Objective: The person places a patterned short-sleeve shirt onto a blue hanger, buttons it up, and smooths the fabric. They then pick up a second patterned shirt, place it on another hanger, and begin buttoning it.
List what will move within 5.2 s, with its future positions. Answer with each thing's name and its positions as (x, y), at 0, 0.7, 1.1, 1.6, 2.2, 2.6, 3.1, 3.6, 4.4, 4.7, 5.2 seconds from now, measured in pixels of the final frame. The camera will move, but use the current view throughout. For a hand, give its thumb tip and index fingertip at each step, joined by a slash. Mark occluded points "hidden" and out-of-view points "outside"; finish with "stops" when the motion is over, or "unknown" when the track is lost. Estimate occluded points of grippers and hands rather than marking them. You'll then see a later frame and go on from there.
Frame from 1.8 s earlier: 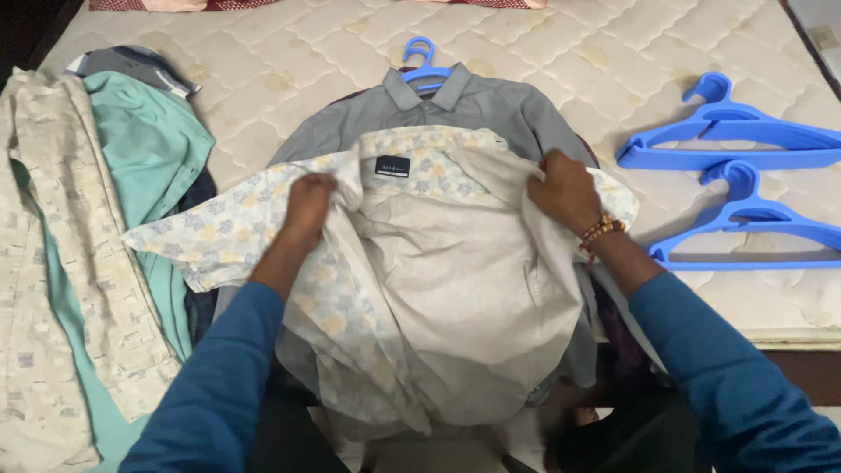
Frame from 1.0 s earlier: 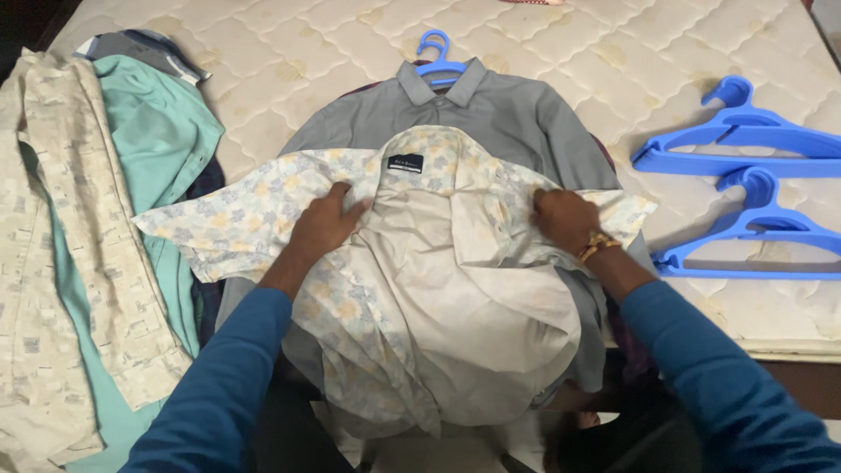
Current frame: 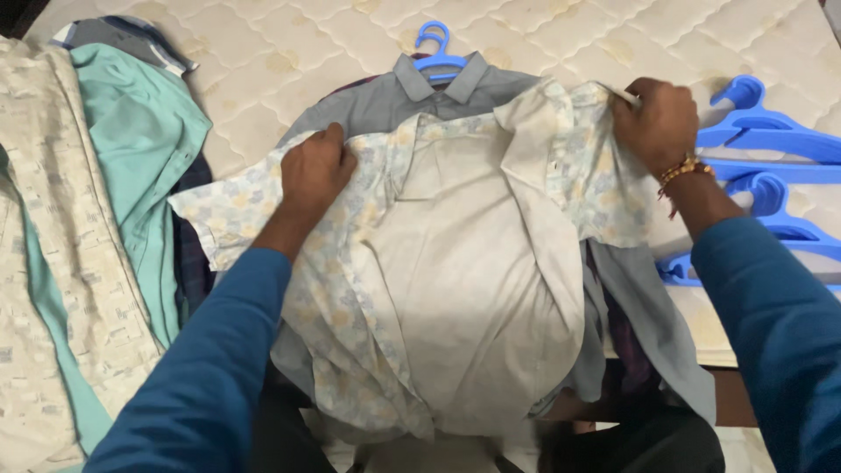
floral short-sleeve shirt: (440, 250) (429, 243) (429, 241) (426, 244) (425, 218) stops
blue plastic hanger: (762, 131) (762, 131) (762, 131) (762, 131) (762, 131) (762, 131) (762, 131) (762, 131) (799, 102) (801, 105) (827, 94)
left hand: (347, 153)/(335, 147) (378, 249)/(356, 247) (384, 291)/(361, 298) (350, 279)/(332, 305) (444, 259)/(443, 239) (546, 218)/(545, 175) (657, 200)/(668, 155) (699, 153)/(707, 110) (709, 129)/(712, 121) (710, 133)/(717, 123) (687, 128)/(716, 109)
right hand: (614, 102)/(626, 100) (550, 241)/(568, 233) (559, 312)/(585, 281) (605, 315)/(599, 287) (624, 253)/(630, 228) (729, 239)/(738, 220) (797, 214)/(812, 196) (819, 170)/(826, 150) (771, 144)/(766, 125) (772, 139)/(763, 125) (776, 137)/(772, 121)

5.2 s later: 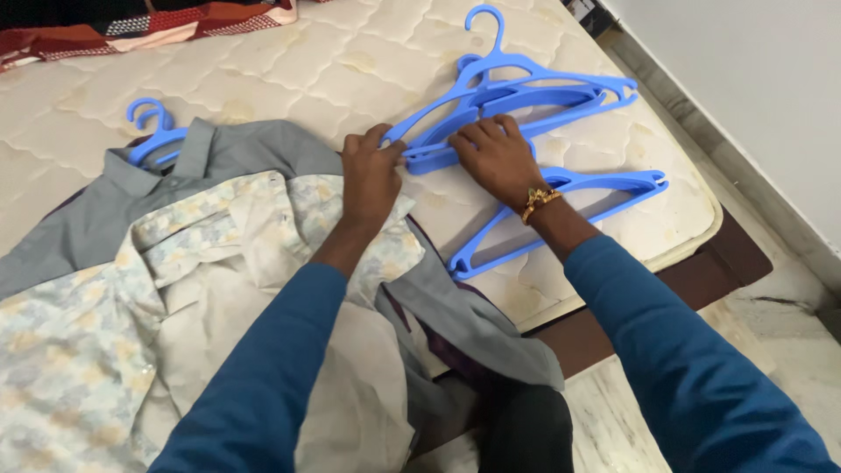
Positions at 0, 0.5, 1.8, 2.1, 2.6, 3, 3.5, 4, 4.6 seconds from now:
floral short-sleeve shirt: (191, 322) (191, 322) (235, 348) (236, 346) (228, 366) (227, 369) (222, 364) (230, 358) (243, 353)
blue plastic hanger: (506, 89) (389, 176) (287, 256) (306, 247) (219, 276) (226, 266) (164, 252) (177, 251) (172, 261)
left hand: (393, 168)/(405, 144) (230, 275)/(251, 243) (132, 405)/(71, 384) (150, 403)/(107, 382) (52, 398)/(57, 371) (50, 401)/(82, 381) (81, 396)/(110, 379) (122, 390)/(131, 400) (216, 315)/(208, 286)
right hand: (465, 154)/(455, 140) (385, 245)/(363, 228) (357, 306)/(336, 299) (375, 293)/(350, 287) (298, 311)/(271, 310) (308, 290)/(282, 288) (238, 284)/(214, 280) (246, 287)/(232, 281) (303, 248)/(311, 247)

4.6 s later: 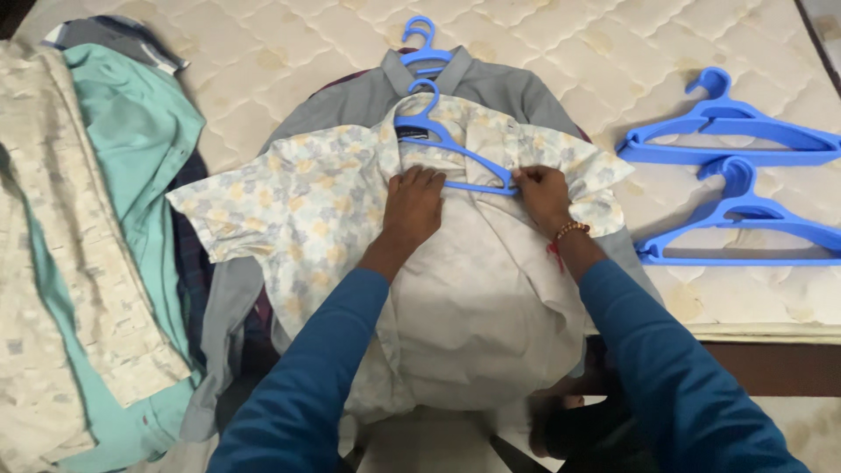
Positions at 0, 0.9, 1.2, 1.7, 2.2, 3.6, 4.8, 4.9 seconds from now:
blue plastic hanger: (426, 145) (420, 139) (416, 124) stops
left hand: (438, 200)/(442, 175) (437, 183)/(437, 182) (435, 173)/(438, 174) (407, 215)/(394, 185) (398, 241)/(381, 252) (397, 195)/(394, 187) (414, 186)/(416, 187) (418, 189)/(419, 188)
right hand: (515, 175)/(517, 177) (532, 156)/(536, 153) (448, 252)/(443, 231) (488, 266)/(511, 248) (472, 322)/(496, 302) (457, 170)/(464, 171) (433, 195)/(439, 202) (432, 195)/(439, 203)

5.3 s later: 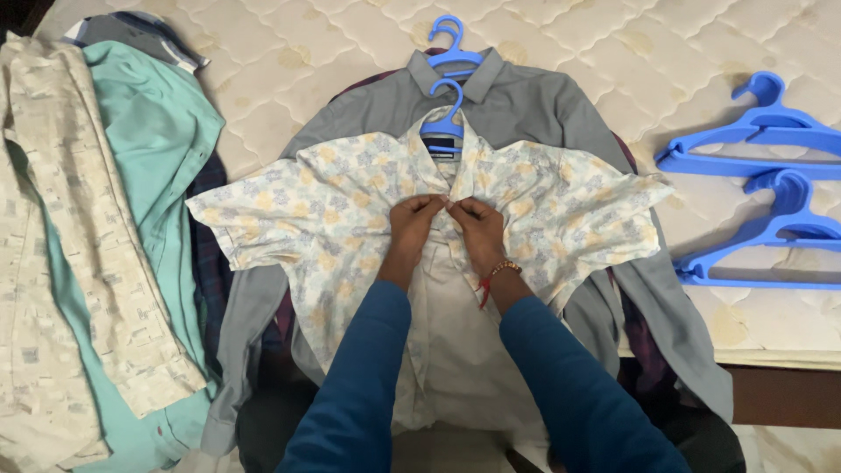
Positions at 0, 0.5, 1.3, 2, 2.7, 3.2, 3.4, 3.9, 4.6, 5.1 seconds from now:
floral short-sleeve shirt: (440, 260) (434, 256) (434, 255) (434, 256) (435, 264) (432, 277) (431, 278) (435, 271) (436, 263) (438, 262)
left hand: (442, 200)/(444, 198) (441, 202)/(443, 201) (444, 201)/(443, 204) (437, 200)/(437, 203) (418, 230)/(412, 213) (416, 283)/(410, 264) (442, 285)/(433, 284) (426, 234)/(422, 223) (437, 232)/(433, 234) (435, 233)/(438, 232)
right hand: (448, 206)/(448, 212) (456, 203)/(450, 207) (446, 202)/(445, 206) (449, 202)/(444, 208) (447, 228)/(445, 214) (481, 292)/(487, 290) (467, 306)/(480, 296) (453, 247)/(457, 233) (450, 231)/(452, 224) (444, 234)/(444, 232)

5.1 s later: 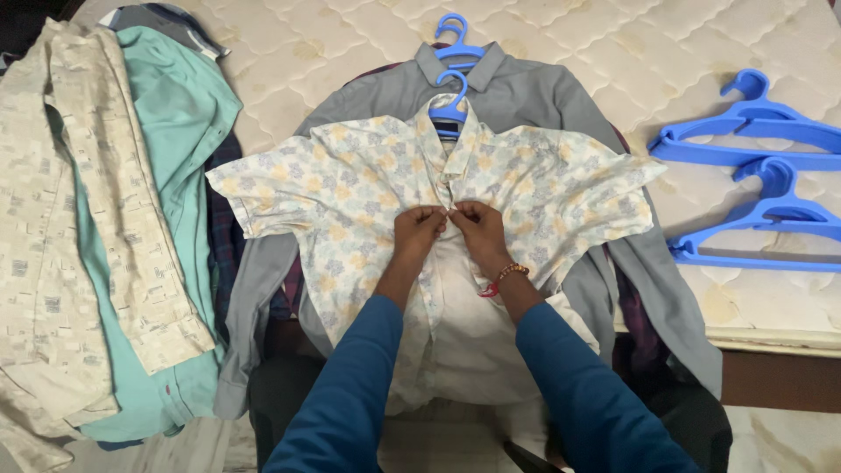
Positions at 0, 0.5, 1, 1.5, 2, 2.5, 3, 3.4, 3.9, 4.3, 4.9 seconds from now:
left hand: (443, 212)/(445, 212) (444, 214)/(446, 213) (445, 213)/(445, 217) (440, 214)/(444, 213) (443, 218)/(442, 217) (438, 262)/(414, 241) (455, 289)/(446, 259) (446, 262)/(437, 260) (460, 261)/(454, 262) stops
right hand: (451, 213)/(451, 212) (458, 212)/(452, 216) (449, 216)/(450, 219) (449, 220)/(448, 220) (455, 217)/(450, 218) (470, 258)/(476, 225) (482, 289)/(477, 273) (458, 288)/(466, 267) (472, 260)/(474, 254) (465, 262)/(465, 255) (465, 262)/(463, 261)

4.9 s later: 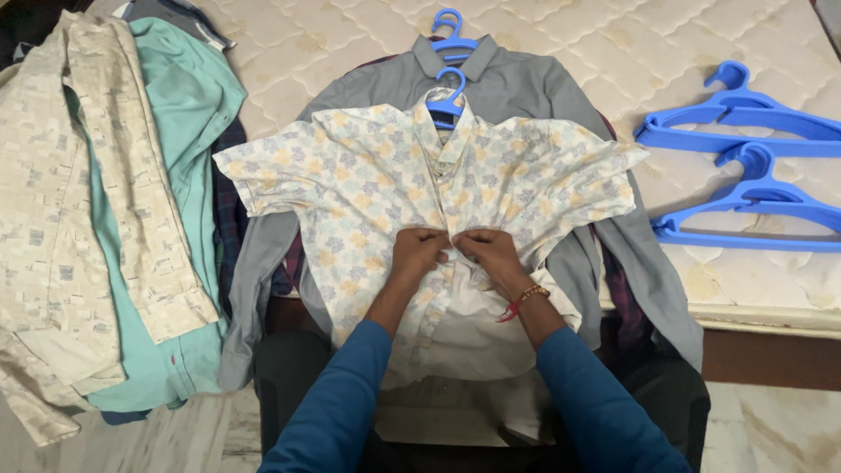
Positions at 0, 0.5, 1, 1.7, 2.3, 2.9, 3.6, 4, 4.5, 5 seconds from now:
floral short-sleeve shirt: (438, 230) (435, 229) (435, 228) (445, 226) (442, 227) (453, 185) (452, 192) (453, 200) (448, 211) (448, 216)
blue plastic hanger: (445, 108) (445, 108) (445, 108) (444, 105) (445, 105) (460, 34) (461, 56) stops
left hand: (449, 237)/(449, 237) (446, 232)/(446, 237) (446, 237)/(439, 227) (391, 132)/(388, 111) (395, 146)/(392, 116) (402, 77)/(375, 65) (404, 128)/(398, 92) (455, 209)/(454, 202) (463, 227)/(459, 227) (467, 225)/(460, 225)
right hand: (459, 240)/(457, 240) (455, 241)/(453, 242) (464, 248)/(460, 252) (523, 124)/(526, 113) (499, 148)/(509, 130) (529, 71)/(558, 75) (526, 119)/(533, 107) (497, 240)/(511, 230) (506, 258)/(536, 259) (479, 247)/(493, 232)

